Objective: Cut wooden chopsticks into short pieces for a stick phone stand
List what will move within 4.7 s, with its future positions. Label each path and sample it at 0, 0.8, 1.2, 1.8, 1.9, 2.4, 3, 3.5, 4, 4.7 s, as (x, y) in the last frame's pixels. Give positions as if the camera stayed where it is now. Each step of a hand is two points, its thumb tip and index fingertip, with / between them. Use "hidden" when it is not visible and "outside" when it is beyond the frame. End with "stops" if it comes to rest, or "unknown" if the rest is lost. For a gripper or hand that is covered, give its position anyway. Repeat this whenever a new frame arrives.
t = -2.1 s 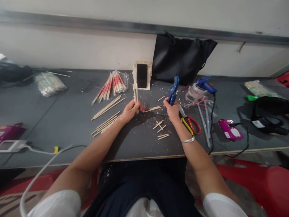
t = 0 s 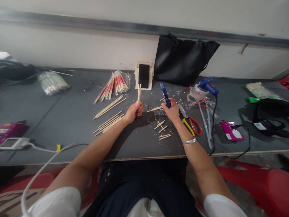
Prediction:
blue pipe cutter: (166, 95) (165, 96) (165, 96) (158, 101) (157, 101) (153, 105) (153, 107) (152, 106) (153, 107) (152, 105)
bunch of wooden chopsticks: (139, 97) (135, 98) (135, 97) (145, 100) (145, 100) (148, 104) (149, 105) (148, 104) (149, 104) (148, 102)
left hand: (141, 101)/(138, 110) (144, 102)/(137, 109) (144, 101)/(137, 109) (150, 109)/(138, 114) (149, 109)/(138, 114) (150, 112)/(141, 116) (150, 113)/(139, 117) (148, 112)/(139, 116) (149, 112)/(139, 115) (148, 106)/(139, 113)
right hand: (162, 104)/(164, 102) (161, 104)/(164, 103) (161, 104)/(164, 102) (159, 108)/(160, 101) (159, 108)/(159, 101) (158, 111)/(156, 103) (161, 110)/(156, 104) (159, 112)/(159, 110) stops

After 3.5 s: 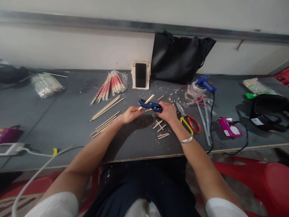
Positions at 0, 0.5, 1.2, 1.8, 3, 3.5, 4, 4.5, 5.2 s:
left hand: (146, 112)/(137, 116) (147, 111)/(137, 115) (146, 106)/(137, 113) (146, 104)/(137, 114) (145, 102)/(139, 111) (148, 103)/(138, 114) (147, 103)/(138, 113) (144, 102)/(139, 112) (143, 103)/(139, 111)

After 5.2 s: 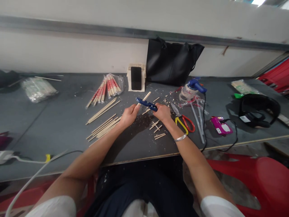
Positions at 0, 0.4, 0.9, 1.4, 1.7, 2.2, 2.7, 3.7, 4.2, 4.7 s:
blue pipe cutter: (147, 104) (148, 105) (147, 104) (147, 103) (147, 104) (147, 104) (148, 104) (147, 104) (146, 103) (158, 98)
bunch of wooden chopsticks: (142, 101) (143, 101) (142, 101) (142, 101) (143, 101) (143, 101) (144, 101) (143, 101) (136, 103) (135, 104)
right hand: (153, 110)/(154, 108) (150, 111)/(150, 105) (152, 110)/(154, 109) (153, 109)/(154, 108) (152, 109)/(153, 107) (152, 110)/(152, 107) (153, 109)/(153, 108) (153, 109)/(153, 108) (153, 109)/(153, 108) (156, 103)/(159, 108)

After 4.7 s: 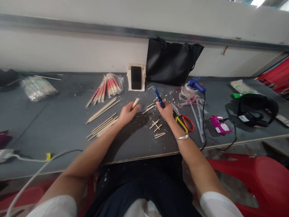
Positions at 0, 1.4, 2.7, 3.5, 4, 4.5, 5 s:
bunch of wooden chopsticks: (135, 104) (150, 114) (123, 107) hidden hidden hidden hidden
bunch of wooden chopsticks: (103, 109) (103, 109) (103, 109) (106, 106) (106, 106) (107, 104) (118, 83)
left hand: (139, 106)/(133, 111) (155, 120)/(148, 121) (121, 109)/(120, 115) (106, 107)/(107, 109) (105, 110)/(107, 111) (105, 109)/(106, 108) (122, 89)/(123, 91)
right hand: (156, 102)/(159, 108) (152, 102)/(147, 112) (156, 108)/(151, 102) (156, 107)/(153, 101) stops

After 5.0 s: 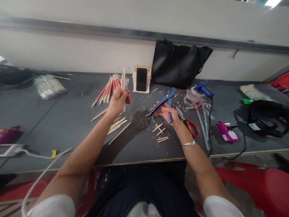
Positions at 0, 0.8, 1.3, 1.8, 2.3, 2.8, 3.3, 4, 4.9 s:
blue pipe cutter: (166, 100) (166, 100) (166, 100) (169, 100) (173, 98) (174, 98) (172, 97) (171, 97) (158, 105)
bunch of wooden chopsticks: (123, 84) (133, 96) (130, 95) (131, 95) (132, 96) (133, 98) (133, 96) (133, 97) (144, 101)
left hand: (127, 90)/(128, 93) (140, 104)/(138, 105) (139, 101)/(135, 107) (139, 102)/(137, 106) (140, 103)/(138, 108) (141, 104)/(139, 108) (140, 103)/(140, 107) (140, 102)/(138, 109) (146, 110)/(140, 115)
right hand: (161, 108)/(159, 103) (161, 109)/(158, 103) (160, 109)/(158, 103) (159, 109)/(160, 103) (160, 107)/(164, 100) (160, 107)/(164, 100) (160, 106)/(164, 101) (159, 107)/(163, 101) (158, 111)/(156, 103)

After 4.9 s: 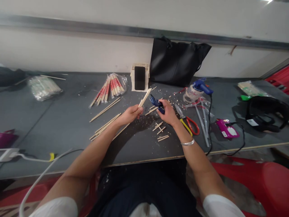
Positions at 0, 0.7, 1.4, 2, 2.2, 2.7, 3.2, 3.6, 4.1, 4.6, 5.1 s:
blue pipe cutter: (157, 104) (152, 109) (152, 108) (151, 108) stops
bunch of wooden chopsticks: (144, 100) (150, 106) (149, 107) (148, 105) (148, 104) (148, 105) (148, 105) (147, 102) stops
left hand: (146, 109)/(140, 115) (148, 116)/(141, 120) (147, 115)/(139, 120) (147, 114)/(139, 119) (147, 114)/(138, 118) stops
right hand: (157, 110)/(155, 101) (157, 115)/(152, 106) (157, 113)/(154, 109) (154, 112)/(153, 110) (155, 111)/(154, 110) (155, 112)/(154, 111) (155, 114)/(154, 108) (155, 111)/(156, 109) stops

